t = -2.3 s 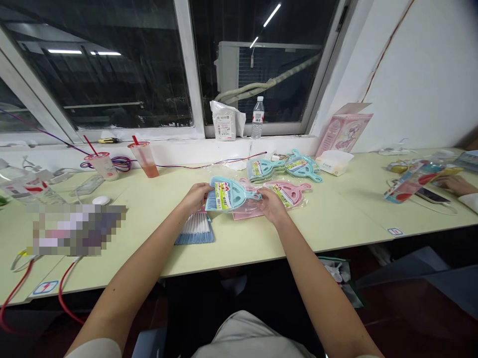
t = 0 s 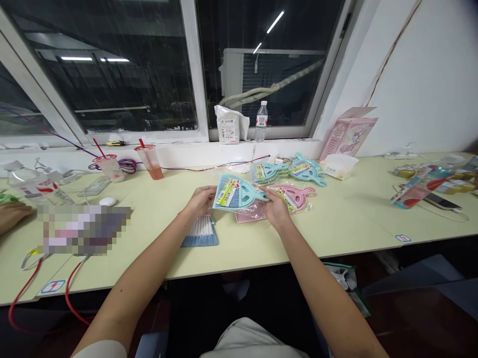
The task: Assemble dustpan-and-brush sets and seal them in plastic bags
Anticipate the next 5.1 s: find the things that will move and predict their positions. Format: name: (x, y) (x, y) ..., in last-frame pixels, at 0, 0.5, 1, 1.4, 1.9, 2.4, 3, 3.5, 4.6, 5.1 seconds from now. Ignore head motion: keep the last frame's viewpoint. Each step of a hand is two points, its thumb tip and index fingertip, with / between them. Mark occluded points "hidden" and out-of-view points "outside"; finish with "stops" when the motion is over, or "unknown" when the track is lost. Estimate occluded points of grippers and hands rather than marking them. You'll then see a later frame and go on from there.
blue dustpan-and-brush set in clear bag: (236, 194) (241, 192) (243, 192) (242, 192) (242, 193) (240, 193) (247, 181) (233, 190) (238, 203) (238, 203)
left hand: (221, 192)/(221, 189) (220, 191)/(222, 190) (226, 197)/(225, 188) (227, 199)/(223, 189) (227, 201)/(232, 194) (226, 194)/(230, 191) (211, 177)/(212, 181) (215, 181)/(217, 183) (217, 188)/(214, 187) (218, 189)/(215, 189)
right hand: (264, 191)/(261, 188) (266, 195)/(265, 189) (266, 194)/(266, 189) (265, 195)/(265, 189) (264, 195)/(265, 190) (265, 196)/(265, 190) (267, 194)/(269, 191) (251, 200)/(251, 197) (251, 185)/(253, 187) (252, 192)/(253, 182)

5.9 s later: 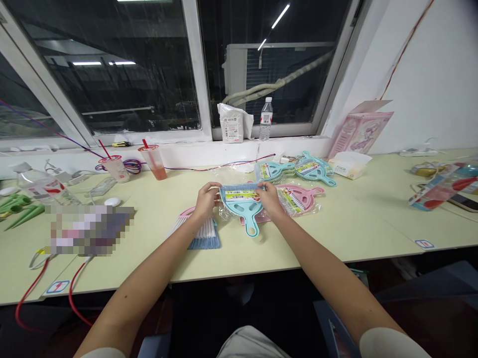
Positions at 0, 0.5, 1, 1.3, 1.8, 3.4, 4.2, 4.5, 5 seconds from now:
blue dustpan-and-brush set in clear bag: (242, 203) (248, 203) (252, 203) (253, 204) (253, 202) (238, 219) (243, 204) (242, 202) (242, 196)
left hand: (221, 190)/(220, 187) (225, 192)/(224, 189) (228, 197)/(230, 196) (226, 196)/(231, 200) (223, 191)/(232, 187) (238, 199)/(250, 193) (228, 189)/(224, 185) (227, 187)/(223, 184) (223, 187)/(219, 183)

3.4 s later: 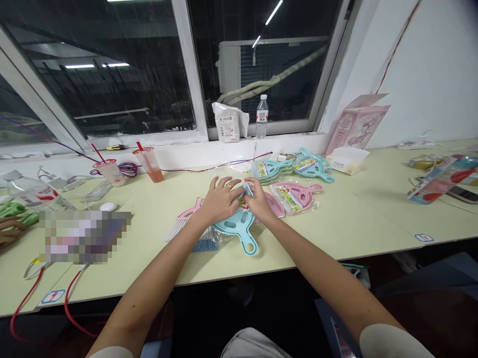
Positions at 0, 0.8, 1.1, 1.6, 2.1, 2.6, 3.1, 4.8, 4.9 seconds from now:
blue dustpan-and-brush set in clear bag: (235, 220) (237, 207) (236, 205) (237, 199) (230, 184) (243, 190) (294, 188) (299, 195) (299, 195)
left hand: (235, 199)/(247, 193) (224, 190)/(221, 185) (223, 188)/(219, 184) (219, 187)/(215, 184) (214, 182)/(208, 183) (214, 183)/(215, 186) (232, 203)/(237, 199) (203, 199)/(203, 195) (199, 204)/(197, 202)

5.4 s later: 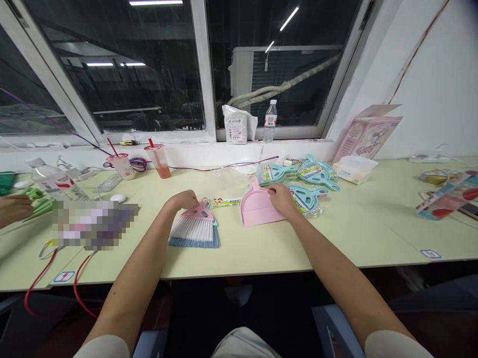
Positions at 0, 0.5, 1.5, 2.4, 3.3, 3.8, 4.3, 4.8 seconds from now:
pink brush with white bristles: (194, 221) (196, 220) (242, 210) (247, 210) (255, 197) (255, 197) (258, 195) (260, 193)
pink dustpan: (259, 207) (259, 193) (243, 217) (246, 216) (253, 201) (253, 200) (256, 199) (258, 198)
yellow-green paper label: (226, 203) (226, 203) hidden hidden (220, 202) (220, 200) (218, 179) (254, 198)
left hand: (198, 205)/(196, 205) (205, 207)/(197, 211) (234, 189)/(231, 190) (239, 197)/(238, 200) (215, 196)/(215, 195) (214, 198)/(217, 197) (207, 174)/(208, 175) (239, 186)/(238, 190)
right hand: (271, 191)/(267, 193) (270, 188)/(270, 187) (248, 197)/(244, 197) (248, 197)/(244, 199) (264, 187)/(264, 187) (263, 188)/(262, 188) unknown

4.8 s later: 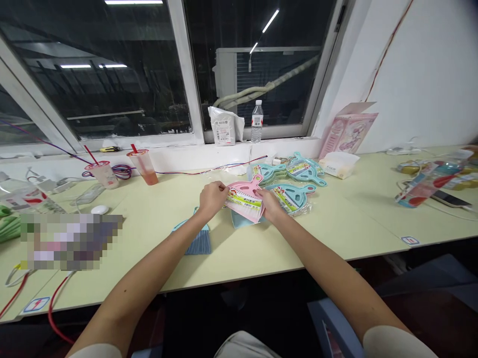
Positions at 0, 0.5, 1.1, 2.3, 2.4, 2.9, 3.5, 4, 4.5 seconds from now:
pink brush with white bristles: (246, 197) (246, 197) (246, 198) (248, 194) (249, 193) (270, 181) (245, 189) (232, 192) (220, 188)
pink dustpan: (244, 202) (245, 202) (245, 203) (246, 198) (247, 197) (268, 184) (243, 192) (230, 195) (217, 191)
yellow-green paper label: (243, 201) (245, 202) (244, 202) (247, 197) (248, 196) (268, 183) (241, 191) (226, 196) (215, 191)
clear plastic bag: hidden hidden (219, 175) (218, 177) (213, 177) (224, 194) (225, 204) (241, 207) (247, 200)
left hand: (228, 189)/(228, 192) (229, 189)/(227, 194) (225, 186)/(223, 190) (206, 174)/(204, 176) (205, 172)/(204, 173) (210, 199)/(205, 201) (214, 195)/(212, 191) (216, 195)/(219, 194) (206, 193)/(208, 192)
right hand: (253, 191)/(256, 190) (253, 192)/(254, 190) (253, 192)/(255, 191) (257, 189)/(259, 188) (260, 188)/(262, 187) (281, 180)/(283, 180) (254, 189)/(255, 185) (249, 190)/(249, 188) (253, 197)/(255, 202)

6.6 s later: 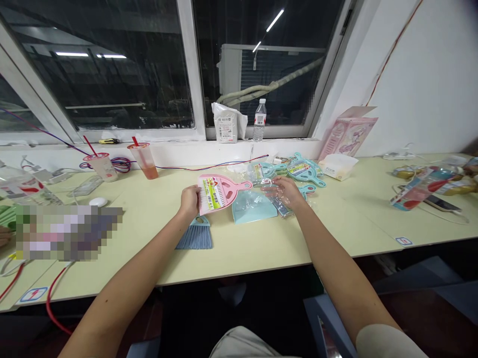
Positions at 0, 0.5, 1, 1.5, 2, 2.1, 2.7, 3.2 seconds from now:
pink brush with white bristles: (220, 192) (218, 194) (221, 194) (230, 194) (233, 192) (234, 193) (236, 193) (243, 192)
pink dustpan: (217, 194) (216, 196) (218, 196) (227, 196) (230, 194) (231, 195) (233, 195) (240, 194)
yellow-green paper label: (211, 193) (210, 196) (213, 194) (222, 194) (227, 192) (226, 193) (228, 193) (235, 192)
clear plastic bag: (265, 191) (265, 183) (259, 186) (256, 196) (252, 198) (252, 199) (247, 198) (242, 197)
left hand: (204, 189)/(202, 188) (201, 190)/(201, 190) (204, 190)/(202, 188) (212, 190)/(215, 189) (216, 189)/(222, 190) (215, 190)/(222, 190) (216, 188)/(221, 190) (214, 192)/(214, 189)
right hand: (274, 182)/(276, 181) (281, 179)/(283, 177) (268, 184)/(272, 183) (260, 189)/(259, 186) (260, 189)/(258, 185) (260, 189)/(258, 185) (262, 187)/(258, 186) (267, 190)/(266, 182)

